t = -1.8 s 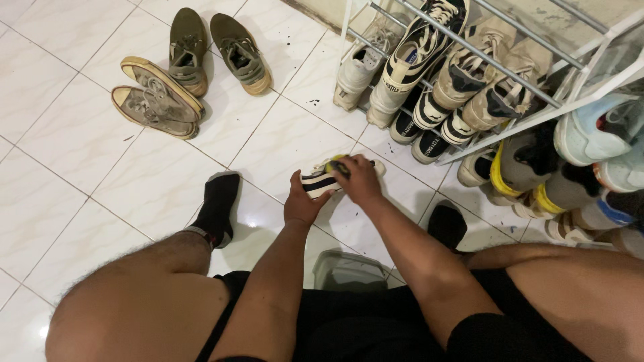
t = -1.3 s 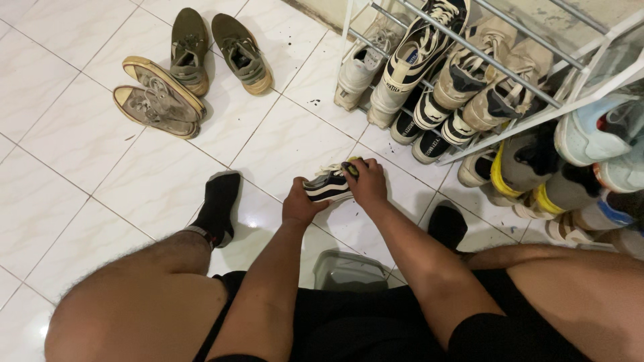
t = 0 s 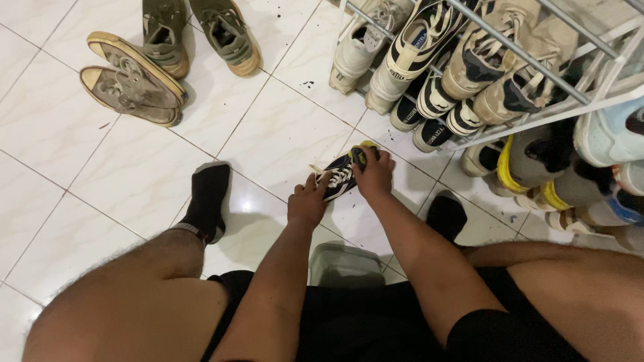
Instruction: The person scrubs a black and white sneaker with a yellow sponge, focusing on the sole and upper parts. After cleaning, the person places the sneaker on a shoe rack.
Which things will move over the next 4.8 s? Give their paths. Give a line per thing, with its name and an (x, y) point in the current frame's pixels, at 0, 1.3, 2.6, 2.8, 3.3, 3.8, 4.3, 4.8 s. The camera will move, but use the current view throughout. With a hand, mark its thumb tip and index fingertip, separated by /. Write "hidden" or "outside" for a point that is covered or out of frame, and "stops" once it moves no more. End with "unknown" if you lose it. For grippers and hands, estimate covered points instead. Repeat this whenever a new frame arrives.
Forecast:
yellow sponge with dark scouring side: (361, 154) (346, 165) (338, 167) (369, 161) (356, 162) (370, 158) (375, 152) (338, 163)
left hand: (326, 203)/(328, 171) (325, 208)/(301, 195) (318, 200)/(296, 191) (317, 200)/(293, 189) (313, 196)/(292, 185) (320, 196)/(292, 180) (322, 198)/(296, 175) (322, 197)/(295, 175)
right hand: (353, 169)/(360, 149) (344, 183)/(344, 166) (340, 183)/(338, 167) (369, 175)/(370, 159) (356, 173)/(360, 158) (368, 164)/(378, 152) (373, 156)/(388, 147) (339, 179)/(337, 163)

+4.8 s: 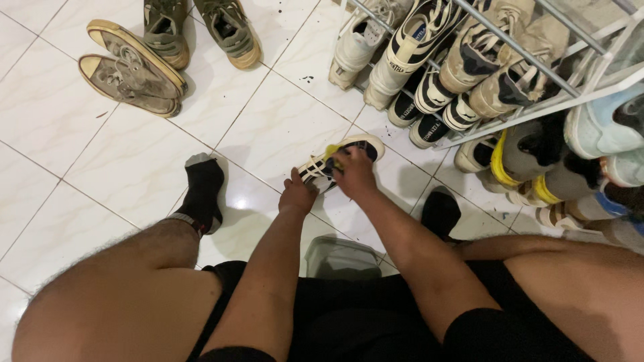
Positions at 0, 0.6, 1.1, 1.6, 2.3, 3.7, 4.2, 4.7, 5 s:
yellow sponge with dark scouring side: (335, 156) (340, 154) (350, 148) (347, 149) (330, 163) (326, 164) (325, 159) (345, 150) (336, 154)
right hand: (335, 171)/(334, 155) (340, 172)/(336, 157) (350, 162)/(358, 138) (347, 159)/(351, 142) (334, 173)/(331, 155) (332, 174)/(325, 159) (332, 174)/(321, 156) (350, 169)/(343, 148) (346, 172)/(336, 150)

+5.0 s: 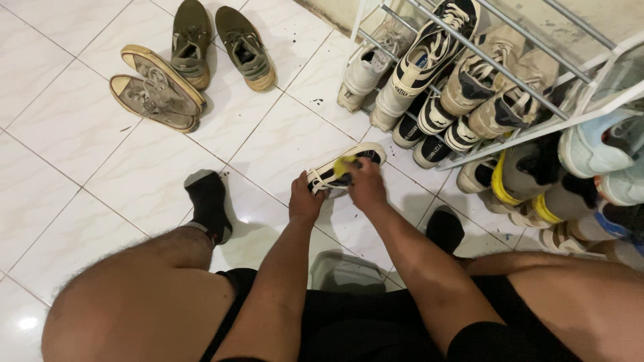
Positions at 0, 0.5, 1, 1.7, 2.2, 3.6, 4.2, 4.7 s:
yellow sponge with dark scouring side: (344, 168) (334, 176) (341, 167) (362, 154) (344, 176) (340, 167) (353, 162) (329, 184)
right hand: (353, 185)/(344, 163) (343, 190)/(331, 177) (340, 189)/(347, 154) (356, 166)/(370, 153) (342, 166)/(355, 167) (343, 177)/(347, 160) (357, 171)/(360, 156) (337, 193)/(331, 177)

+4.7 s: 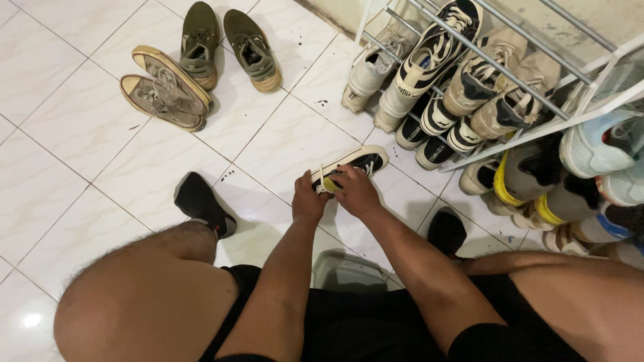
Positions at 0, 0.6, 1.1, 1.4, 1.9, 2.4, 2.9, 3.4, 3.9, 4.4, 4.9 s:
yellow sponge with dark scouring side: (331, 183) (339, 178) (363, 160) (355, 156) (348, 169) (350, 164) (328, 175) (336, 169) (362, 159) (339, 165) (335, 170)
right hand: (339, 193)/(333, 176) (346, 186)/(341, 172) (363, 160)/(373, 150) (354, 157)/(365, 147) (345, 183)/(350, 158) (355, 176)/(350, 157) (338, 182)/(328, 169) (339, 183)/(336, 160) (364, 168)/(369, 146) (346, 177)/(342, 155) (343, 180)/(336, 163)

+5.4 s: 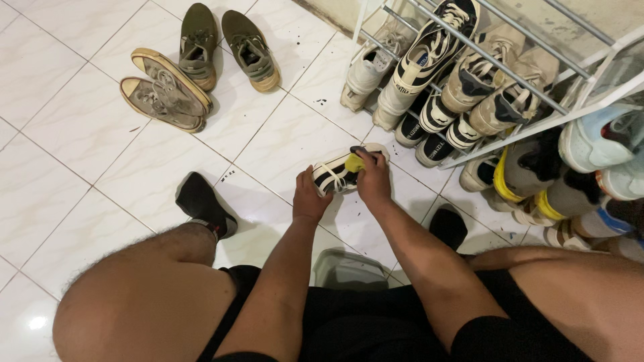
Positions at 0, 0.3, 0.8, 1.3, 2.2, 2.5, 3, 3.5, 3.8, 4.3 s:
yellow sponge with dark scouring side: (355, 160) (328, 175) (354, 160) (348, 165) (361, 161) (329, 174) (361, 161) (334, 172) (357, 162) (330, 175)
right hand: (362, 172)/(355, 152) (339, 184)/(327, 169) (357, 170)/(355, 150) (344, 174)/(346, 159) (358, 164)/(363, 152) (326, 181)/(329, 168) (356, 165)/(361, 152) (331, 178)/(334, 164) (353, 167)/(358, 154) (328, 182)/(329, 168)

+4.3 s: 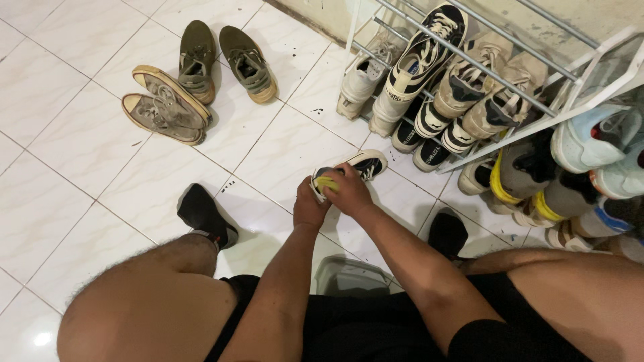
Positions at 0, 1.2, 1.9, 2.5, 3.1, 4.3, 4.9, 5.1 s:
yellow sponge with dark scouring side: (326, 181) (359, 164) (369, 164) (338, 174) (332, 177) (362, 165) (343, 169) (366, 164)
right hand: (324, 188)/(325, 175) (352, 170)/(356, 159) (362, 166)/(368, 157) (333, 179)/(337, 165) (329, 183)/(330, 170) (356, 172)/(361, 158) (338, 178)/(342, 163) (360, 167)/(365, 156)

